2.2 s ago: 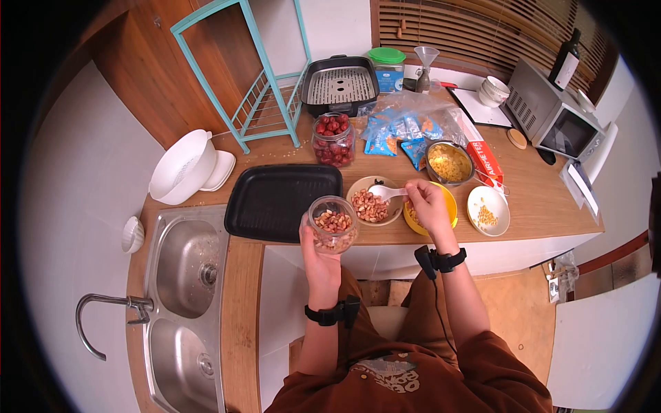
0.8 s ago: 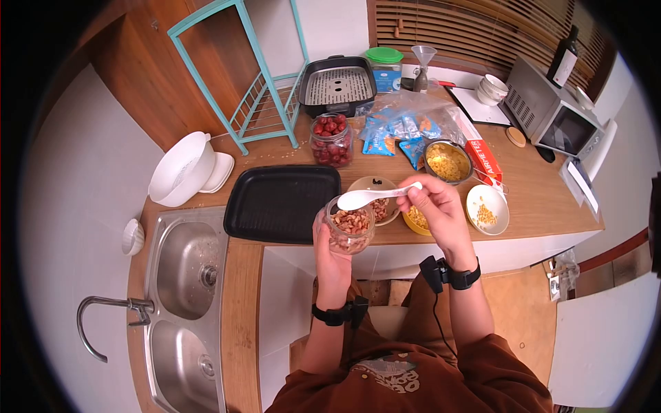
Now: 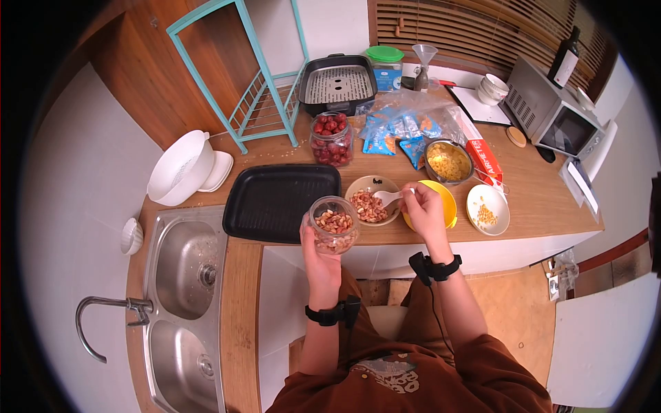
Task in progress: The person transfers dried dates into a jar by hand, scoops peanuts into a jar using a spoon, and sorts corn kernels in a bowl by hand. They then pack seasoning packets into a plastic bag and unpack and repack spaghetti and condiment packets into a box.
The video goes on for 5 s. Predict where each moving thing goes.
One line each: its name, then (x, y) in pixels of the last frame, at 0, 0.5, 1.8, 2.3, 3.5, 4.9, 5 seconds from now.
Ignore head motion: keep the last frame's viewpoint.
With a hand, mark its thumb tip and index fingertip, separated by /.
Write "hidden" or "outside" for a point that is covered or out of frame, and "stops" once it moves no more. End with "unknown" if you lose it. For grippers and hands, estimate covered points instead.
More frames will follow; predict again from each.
white soup spoon: (393, 196) (389, 188) (394, 200) (388, 196) (391, 186) (370, 196) (367, 198)
right hand: (404, 189)/(402, 190) (420, 178)/(412, 182) (402, 193)/(401, 192) (415, 184)/(407, 188) (408, 183)/(402, 181) (410, 186)/(397, 187) (405, 192)/(393, 192)

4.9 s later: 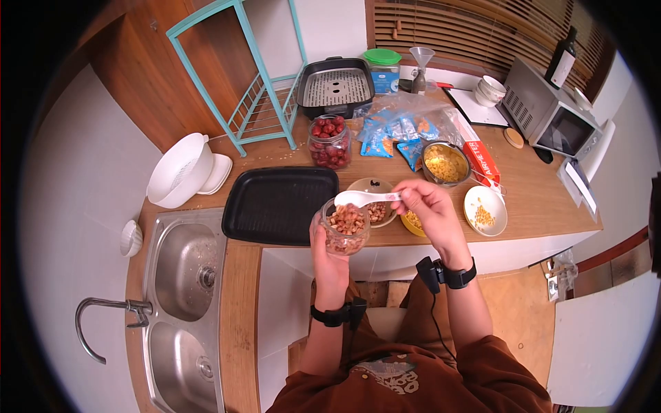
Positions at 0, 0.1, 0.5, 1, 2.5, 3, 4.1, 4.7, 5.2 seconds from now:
clear jar of peanuts: (345, 226) (345, 226) (334, 226) (332, 227) (341, 228) (329, 229) (341, 228) (330, 228) (326, 230)
white soup spoon: (368, 198) (365, 200) (398, 187) (389, 202) (369, 200) (392, 198) (384, 195) (384, 184) (383, 201)
left hand: (316, 227)/(324, 210) (316, 228)/(324, 210) (304, 230)/(314, 214) (303, 231)/(311, 215) (314, 231)/(320, 213) (299, 233)/(308, 217) (314, 230)/(320, 214) (300, 233)/(309, 217) (295, 234)/(305, 218)
right hand: (407, 188)/(394, 189) (402, 194)/(390, 193) (414, 179)/(410, 182) (405, 194)/(402, 196) (407, 201)/(396, 195) (402, 194)/(401, 191) (422, 183)/(412, 183) (405, 184)/(397, 181) (402, 186)/(396, 190)

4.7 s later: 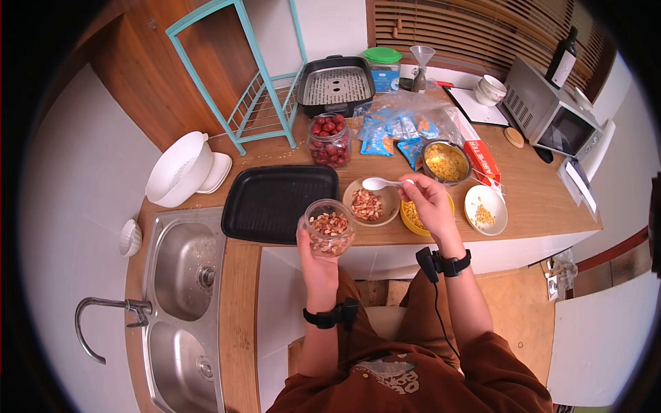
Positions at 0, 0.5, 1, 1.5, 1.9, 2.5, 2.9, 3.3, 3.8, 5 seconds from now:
white soup spoon: (384, 183) (383, 200) (383, 190) (364, 195) (386, 187) (381, 199) (384, 188) (364, 200) (388, 190) (381, 194)
left hand: (299, 232)/(308, 216) (295, 234)/(305, 217) (307, 232)/(313, 216) (311, 231)/(324, 214) unknown
right hand: (405, 183)/(398, 180) (402, 185)/(396, 189) (418, 176)/(410, 179) (406, 188)/(394, 187) (408, 182)/(402, 182) (407, 185)/(400, 189) (423, 175)/(413, 177) (406, 191)/(393, 192) (405, 186)/(401, 188) (421, 180)/(410, 180)

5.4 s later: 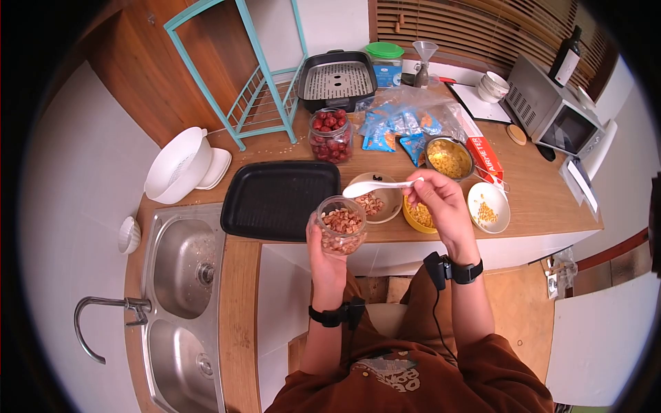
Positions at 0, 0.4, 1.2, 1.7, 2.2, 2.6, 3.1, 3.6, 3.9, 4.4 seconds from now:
white soup spoon: (377, 186) (377, 183) (385, 185) (363, 196) (386, 183) (383, 198) (384, 185) (377, 186) (397, 183) (384, 202)
right hand: (416, 183)/(406, 181) (402, 177)/(395, 178) (420, 169)/(411, 172) (403, 183)/(391, 184) (410, 176)/(404, 179) (407, 183)/(400, 186) (417, 172)/(411, 174) (416, 178)/(406, 176) (415, 178)/(409, 176) (407, 188)/(401, 191)

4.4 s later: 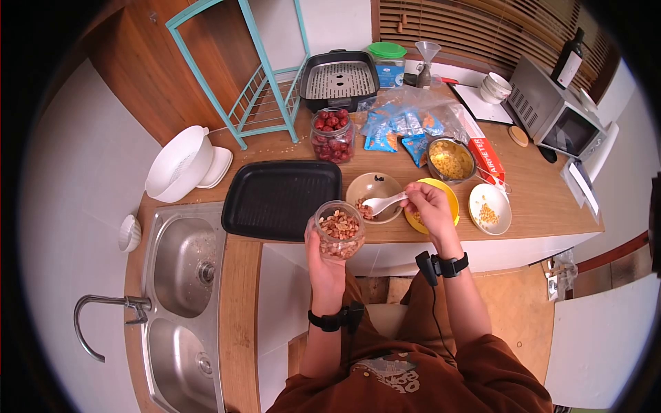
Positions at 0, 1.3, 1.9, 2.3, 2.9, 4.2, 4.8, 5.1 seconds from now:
white soup spoon: (385, 202) (397, 181) (382, 200) (389, 188) (400, 185) (388, 188) (388, 180) (384, 185)
right hand: (409, 189)/(403, 191) (421, 176)/(413, 175) (407, 183)/(401, 187) (428, 173)/(420, 174) (425, 174)/(417, 173) (429, 173)/(420, 174) (423, 176)/(413, 173) (408, 179)/(401, 180)

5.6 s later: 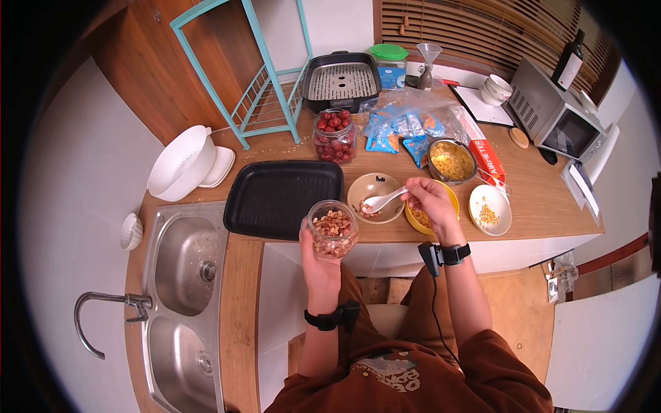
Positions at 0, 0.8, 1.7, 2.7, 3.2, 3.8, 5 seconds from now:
clear jar of peanuts: (334, 228) (349, 230) hidden (353, 230) (357, 231) (355, 235) (332, 233)
white soup spoon: (384, 199) (377, 197) (386, 202) (374, 212) (358, 226) (367, 232) (389, 200)
left hand: (302, 233)/(312, 217) (318, 229)/(331, 213) unknown
right hand: (409, 183)/(403, 186) (413, 187)/(403, 187) (406, 190)/(401, 193) (405, 206)/(401, 203) (376, 214)/(371, 209) (380, 241)/(377, 235) (407, 189)/(403, 190)

